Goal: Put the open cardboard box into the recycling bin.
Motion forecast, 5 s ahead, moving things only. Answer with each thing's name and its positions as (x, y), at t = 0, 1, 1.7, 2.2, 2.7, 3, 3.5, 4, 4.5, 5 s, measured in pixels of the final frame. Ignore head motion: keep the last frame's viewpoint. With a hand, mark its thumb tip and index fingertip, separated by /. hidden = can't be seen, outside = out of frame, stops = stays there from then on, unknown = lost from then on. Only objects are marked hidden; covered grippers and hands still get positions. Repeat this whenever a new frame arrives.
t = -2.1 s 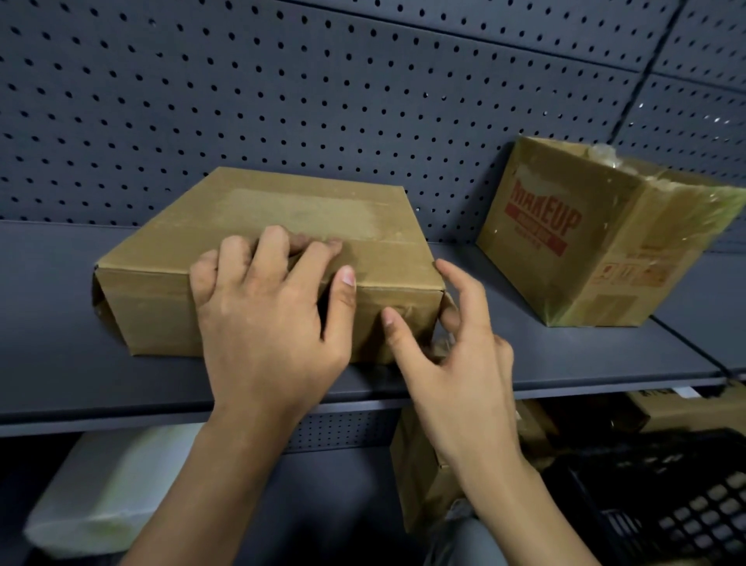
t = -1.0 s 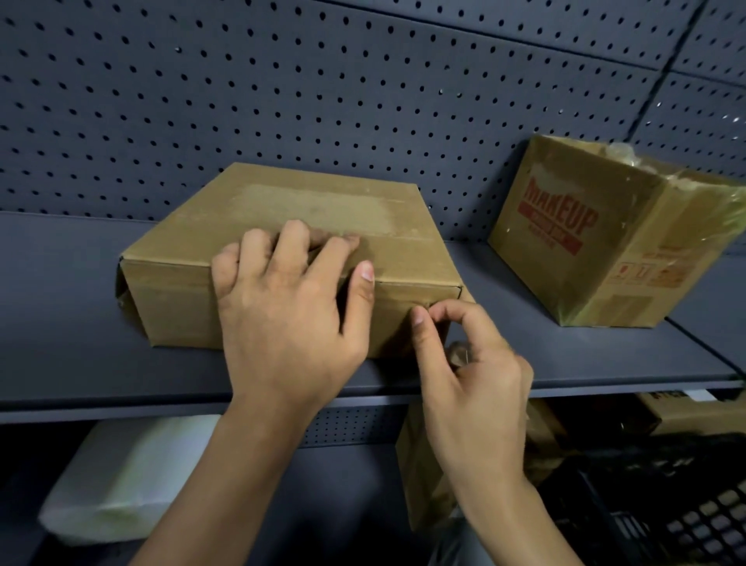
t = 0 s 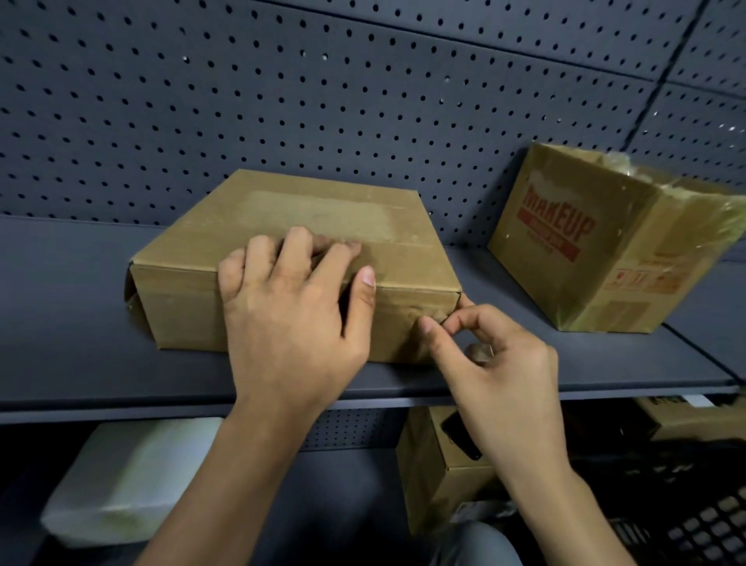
plain brown cardboard box: (307, 253) (307, 252) (310, 256) (305, 266) (272, 264) (258, 267) (272, 282) (269, 274) (269, 274) (295, 295)
strip of clear packing tape: (469, 344) (470, 342) (472, 314) (470, 298) (410, 329) (405, 335) (430, 331) (423, 326) (412, 334) (481, 334)
left hand: (359, 262)/(343, 247) (357, 264)/(345, 249) (363, 269)/(348, 259) (321, 280)/(332, 266) (381, 262)/(339, 231) (367, 315)/(346, 224) (332, 355)/(355, 240) (330, 315)/(340, 223) (363, 331)/(338, 264) (309, 373)/(360, 255)
right hand: (418, 326)/(440, 348) (488, 319)/(489, 349) (495, 298)/(498, 308) (438, 301)/(464, 303) (363, 348)/(372, 264) (356, 342)/(382, 251) (445, 296)/(425, 292) (374, 340)/(384, 315) (363, 329)/(377, 341) (475, 304)/(473, 312)

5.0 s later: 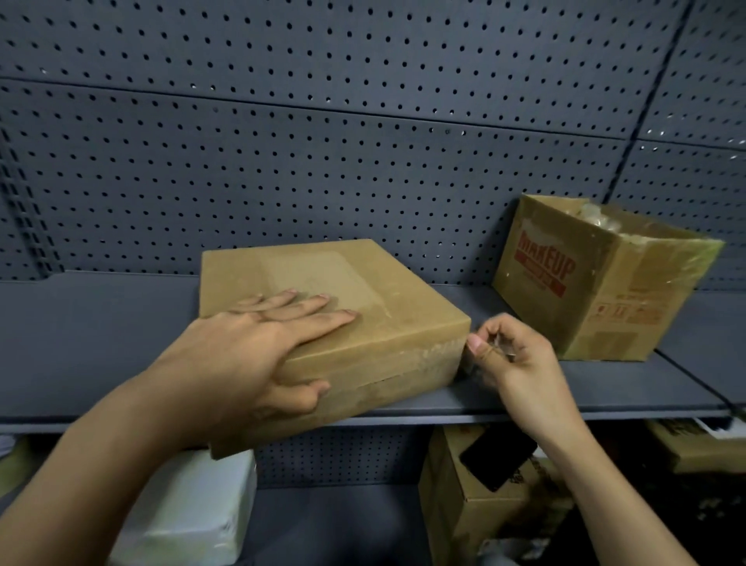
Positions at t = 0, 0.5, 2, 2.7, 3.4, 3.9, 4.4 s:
plain brown cardboard box: (324, 331) (322, 310) (351, 308) (339, 308) (324, 311) (315, 311) (312, 311)
strip of clear packing tape: (476, 362) (457, 374) (493, 375) (455, 377) (453, 386) (446, 377) (448, 379)
left hand: (334, 387)/(371, 301) (341, 341)/(362, 284) (424, 306)/(413, 274) (403, 304)/(391, 287) (395, 306)/(375, 287) (380, 307)/(364, 288) (379, 311)/(367, 288)
right hand: (470, 337)/(468, 343) (426, 385)/(448, 334) (513, 351)/(513, 380) (426, 370)/(460, 377) (446, 383)/(467, 406) (450, 359)/(442, 349) (450, 348)/(435, 340)

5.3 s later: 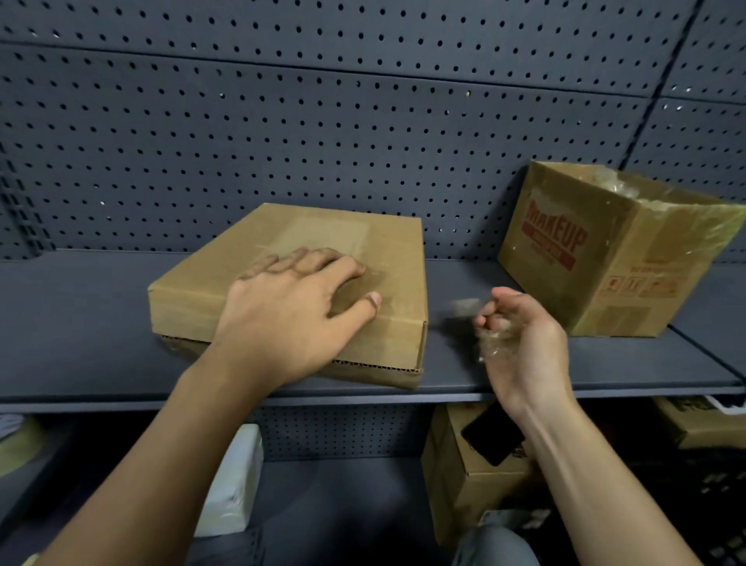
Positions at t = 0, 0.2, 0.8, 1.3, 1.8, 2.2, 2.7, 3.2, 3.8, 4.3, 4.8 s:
plain brown cardboard box: (305, 287) (310, 286) (323, 281) (357, 276) (380, 274) (379, 272) (380, 271) (384, 273) (376, 281) (371, 283) (373, 275)
strip of clear packing tape: (484, 329) (479, 328) (488, 282) (568, 231) (659, 115) (626, 177) (617, 188) (658, 186) stops
left hand: (379, 287)/(366, 263) (384, 288)/(367, 263) (407, 284)/(381, 260) (459, 289)/(435, 241) (487, 281)/(465, 234) (486, 284)/(457, 239) (473, 318)/(463, 235) (428, 344)/(432, 250) (435, 309)/(413, 265) (348, 291)/(292, 192) (313, 320)/(222, 212)
right hand: (494, 299)/(488, 290) (494, 306)/(475, 290) (465, 280)/(478, 242) (563, 236)/(575, 185) (641, 137)/(646, 140) (616, 178)/(635, 178) (654, 180)/(652, 191) (508, 217)/(503, 205) (460, 320)/(448, 293) (480, 269)/(485, 251) (448, 317)/(519, 236)

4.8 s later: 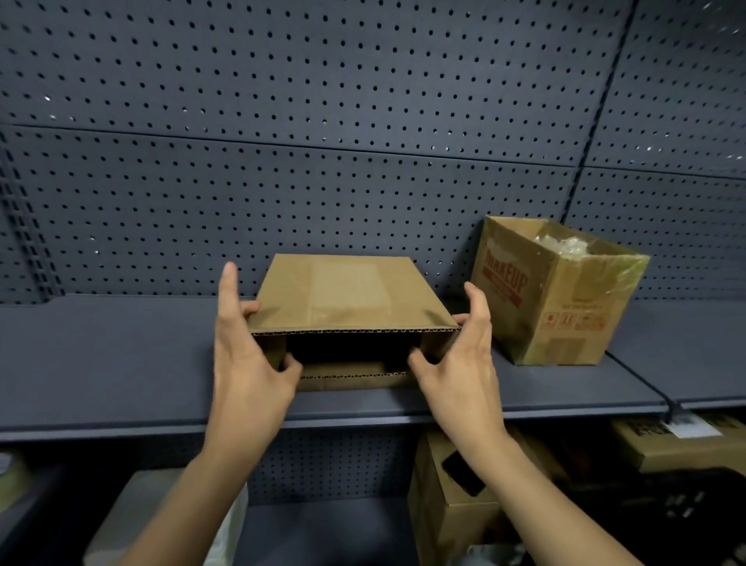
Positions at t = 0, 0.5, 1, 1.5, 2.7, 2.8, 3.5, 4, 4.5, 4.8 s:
plain brown cardboard box: (347, 315) (348, 325) (346, 319) (346, 322) (354, 247) (354, 246) (351, 303) (348, 328) stops
left hand: (298, 354)/(229, 270) (263, 367)/(246, 280) (246, 382)/(271, 306) (284, 278)/(288, 309) (204, 131)/(242, 185) (221, 104)/(265, 168) (237, 329)/(245, 290) (250, 385)/(277, 336) (293, 393)/(300, 308) (292, 405)/(302, 340)
right hand: (412, 349)/(464, 283) (442, 366)/(443, 308) (455, 372)/(438, 320) (422, 283)/(421, 308) (495, 146)/(459, 186) (476, 131)/(462, 166) (464, 308)/(450, 298) (437, 361)/(442, 311) (413, 390)/(397, 329) (420, 387)/(407, 332)

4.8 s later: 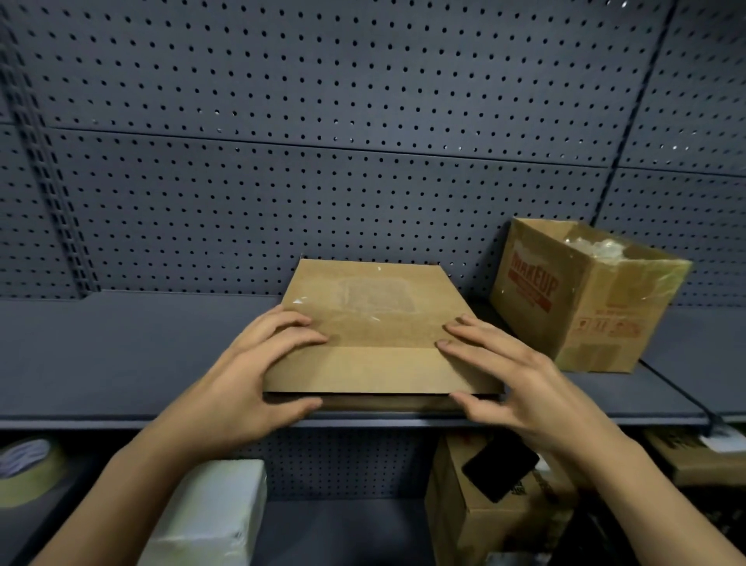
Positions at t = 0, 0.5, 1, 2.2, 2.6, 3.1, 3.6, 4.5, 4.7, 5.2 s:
plain brown cardboard box: (378, 333) (377, 331) (374, 328) (378, 337) (375, 336) (338, 360) (342, 364) (345, 358) (340, 358) (335, 350)
left hand: (324, 405)/(333, 340) (322, 331)/(311, 319) (321, 359)/(271, 282) (314, 394)/(312, 299) (371, 309)/(356, 273) (320, 371)/(309, 326) (331, 360)/(310, 323) (297, 331)/(263, 312) (295, 335)/(254, 335) (269, 333)/(218, 286)
right hand: (450, 391)/(437, 335) (469, 321)/(476, 298) (435, 363)/(491, 285) (502, 373)/(482, 322) (451, 307)/(442, 290) (380, 354)/(379, 326) (369, 349)/(377, 340) (399, 324)/(420, 322) (398, 332)/(417, 343) (408, 320)/(447, 275)

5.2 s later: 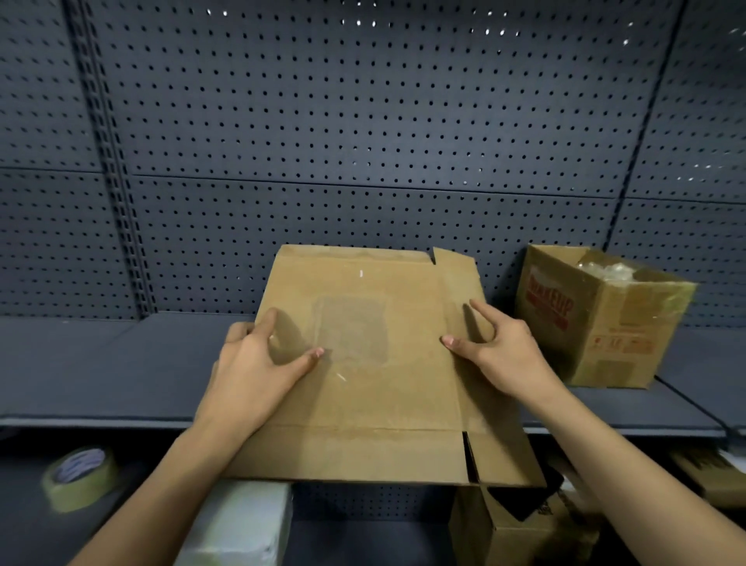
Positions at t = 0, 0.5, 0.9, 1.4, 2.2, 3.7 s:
plain brown cardboard box: (375, 362) (546, 463) outside outside outside outside
left hand: (323, 346)/(276, 306) (474, 428)/(407, 338) outside/(658, 433) outside outside outside
right hand: (439, 336)/(471, 297) (656, 457)/(693, 387) outside outside outside outside

